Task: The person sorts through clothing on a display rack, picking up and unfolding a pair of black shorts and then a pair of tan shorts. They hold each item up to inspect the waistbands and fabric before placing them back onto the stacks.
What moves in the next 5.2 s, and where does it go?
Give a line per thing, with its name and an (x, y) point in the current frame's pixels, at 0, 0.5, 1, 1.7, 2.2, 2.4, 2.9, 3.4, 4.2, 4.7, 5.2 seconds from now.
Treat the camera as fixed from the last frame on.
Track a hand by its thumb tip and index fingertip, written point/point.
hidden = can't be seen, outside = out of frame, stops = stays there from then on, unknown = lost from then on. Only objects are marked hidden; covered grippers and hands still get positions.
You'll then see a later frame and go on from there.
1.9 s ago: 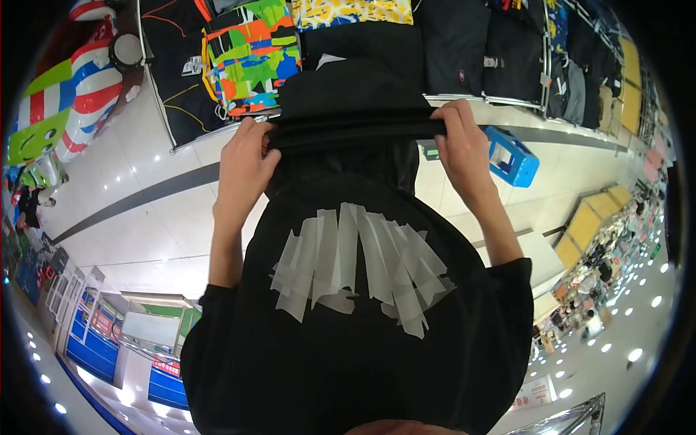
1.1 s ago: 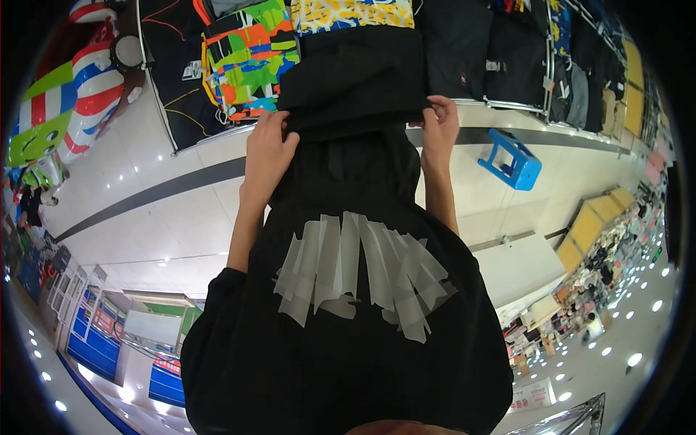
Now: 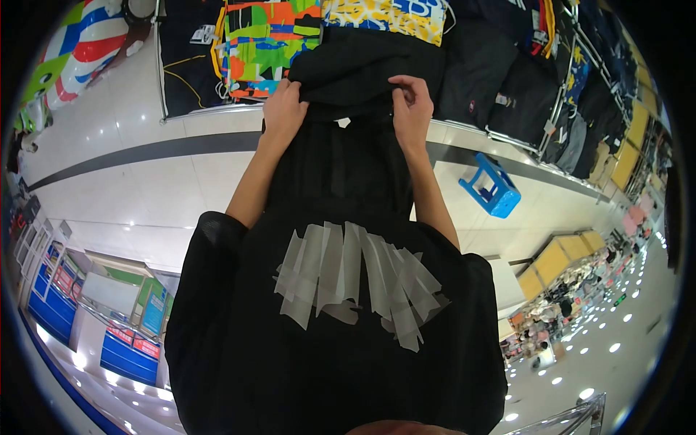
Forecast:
bunch of black shorts with a small logo patch: (348, 82) (349, 80) (335, 78) (331, 78) (352, 77) (353, 83) (394, 64) (502, 26) (391, 46) (387, 54) (385, 62)
left hand: (302, 101)/(297, 85) (296, 106)/(289, 86) (295, 110)/(286, 90) (298, 107)/(289, 97) (303, 110)/(302, 95) (303, 118)/(308, 100) (299, 41)/(303, 14) (325, 7)/outside (323, 101)/(326, 89) (328, 101)/(324, 85) (322, 82)/(322, 75)
right hand: (396, 91)/(393, 83) (410, 76)/(413, 70) (374, 42)/(376, 36) (369, 53)/(359, 41) (413, 98)/(412, 85) (411, 109)/(405, 89) (489, 94)/(499, 67) (571, 137)/(590, 114) (406, 130)/(416, 118) (401, 121)/(410, 107) (416, 104)/(416, 109)

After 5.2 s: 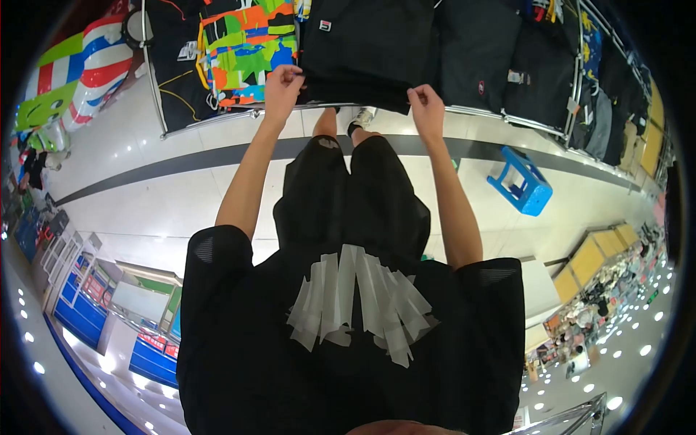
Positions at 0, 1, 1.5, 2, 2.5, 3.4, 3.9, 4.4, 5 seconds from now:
bunch of black shorts with a small logo patch: (365, 46) (372, 49) (369, 51) (366, 57) (366, 70) (360, 78) stops
left hand: (301, 78)/(300, 71) (303, 83)/(296, 80) (302, 84)/(297, 80) (309, 85)/(303, 79) (307, 86)/(318, 81) (311, 81)/(321, 76) (306, 85)/(322, 79) (315, 90)/(323, 78) (315, 86)/(323, 77)
right hand: (409, 88)/(411, 94) (419, 96)/(423, 91) (415, 100)/(417, 93) (416, 98)/(416, 90) (420, 98)/(413, 91) (415, 106)/(409, 98) (417, 107)/(406, 97) (403, 111)/(398, 99) (405, 107)/(404, 100)

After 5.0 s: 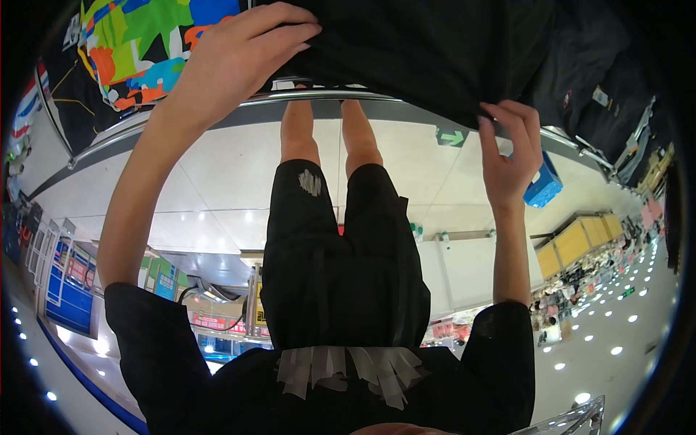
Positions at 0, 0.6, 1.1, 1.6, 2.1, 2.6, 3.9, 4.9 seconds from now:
bunch of black shorts with a small logo patch: (405, 43) (386, 38) (365, 40) (367, 39) (373, 32) hidden hidden (518, 10)
left hand: (295, 50)/(316, 30) (256, 46)/(277, 20) (238, 59)/(259, 29) (241, 53)/(257, 31) (231, 55)/(236, 42) unknown
right hand: (481, 119)/(487, 108) (466, 123)/(472, 118) (448, 124)/(451, 115) (451, 122)/(455, 100) (498, 124)/(499, 108) (625, 324)/(640, 316) (623, 279)/(656, 272) (545, 270)/(559, 246)

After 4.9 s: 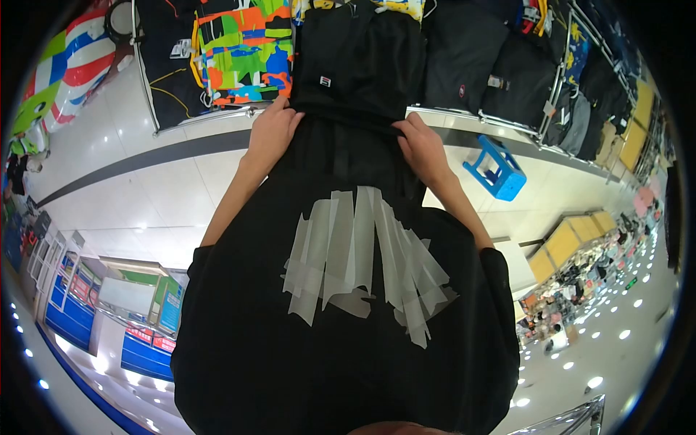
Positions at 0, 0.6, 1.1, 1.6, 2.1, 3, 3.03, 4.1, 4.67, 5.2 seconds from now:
bunch of black shorts with a small logo patch: (357, 71) (362, 75) (363, 76) (363, 100) (371, 135) (376, 146) (376, 145) (378, 147) (460, 38) outside
left hand: (299, 117)/(292, 116) (292, 111)/(296, 103) (289, 111)/(292, 103) (264, 174)/(268, 167) (273, 211)/(275, 203) (297, 230)/(299, 229) (297, 230)/(300, 229) (307, 230)/(317, 208) unknown
right hand: (401, 139)/(396, 125) (414, 132)/(417, 120) (420, 129)/(423, 120) (437, 193)/(439, 183) (454, 217)/(461, 215) (439, 225)/(443, 224) (438, 225)/(442, 224) (434, 217)/(426, 207) (605, 70)/(601, 57) unknown

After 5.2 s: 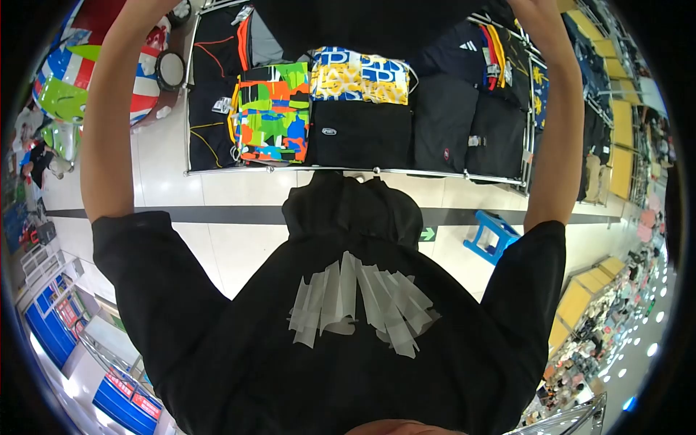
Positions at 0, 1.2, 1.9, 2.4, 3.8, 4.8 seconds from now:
bunch of black shorts with a small logo patch: (364, 20) outside (409, 20) (412, 37) (353, 75) (358, 95)
left hand: outside outside outside outside (300, 98)/(305, 89) (321, 60)/(316, 62)
right hand: outside outside (498, 26)/(492, 16) outside (402, 105)/(391, 91) (398, 74)/(400, 76)

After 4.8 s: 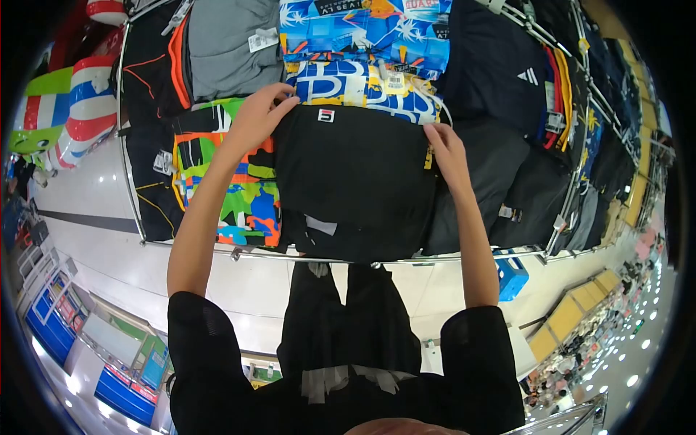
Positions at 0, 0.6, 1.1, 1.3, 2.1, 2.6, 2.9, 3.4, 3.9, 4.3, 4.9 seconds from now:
bunch of black shorts with a small logo patch: (357, 166) (353, 162) (354, 160) (352, 160) (353, 164) (349, 164) (349, 182) (351, 174) (356, 173) (353, 170) (354, 159)
left hand: (292, 101)/(286, 99) (277, 106)/(279, 112) (287, 102)/(285, 90) (297, 128)/(282, 111) (289, 178)/(278, 174) (284, 182)/(277, 174) (284, 202)/(282, 192) (289, 206)/(288, 194) (284, 121)/(287, 127) (290, 110)/(297, 119) (289, 95)/(299, 104)
right hand: (427, 127)/(428, 125) (424, 119)/(417, 122) (436, 120)/(432, 124) (423, 141)/(418, 143) (397, 207)/(406, 203) (399, 205)/(401, 196) (397, 227)/(400, 222) (391, 226)/(398, 227) (432, 156)/(434, 154) (421, 136)/(426, 135) (429, 136)/(433, 127)

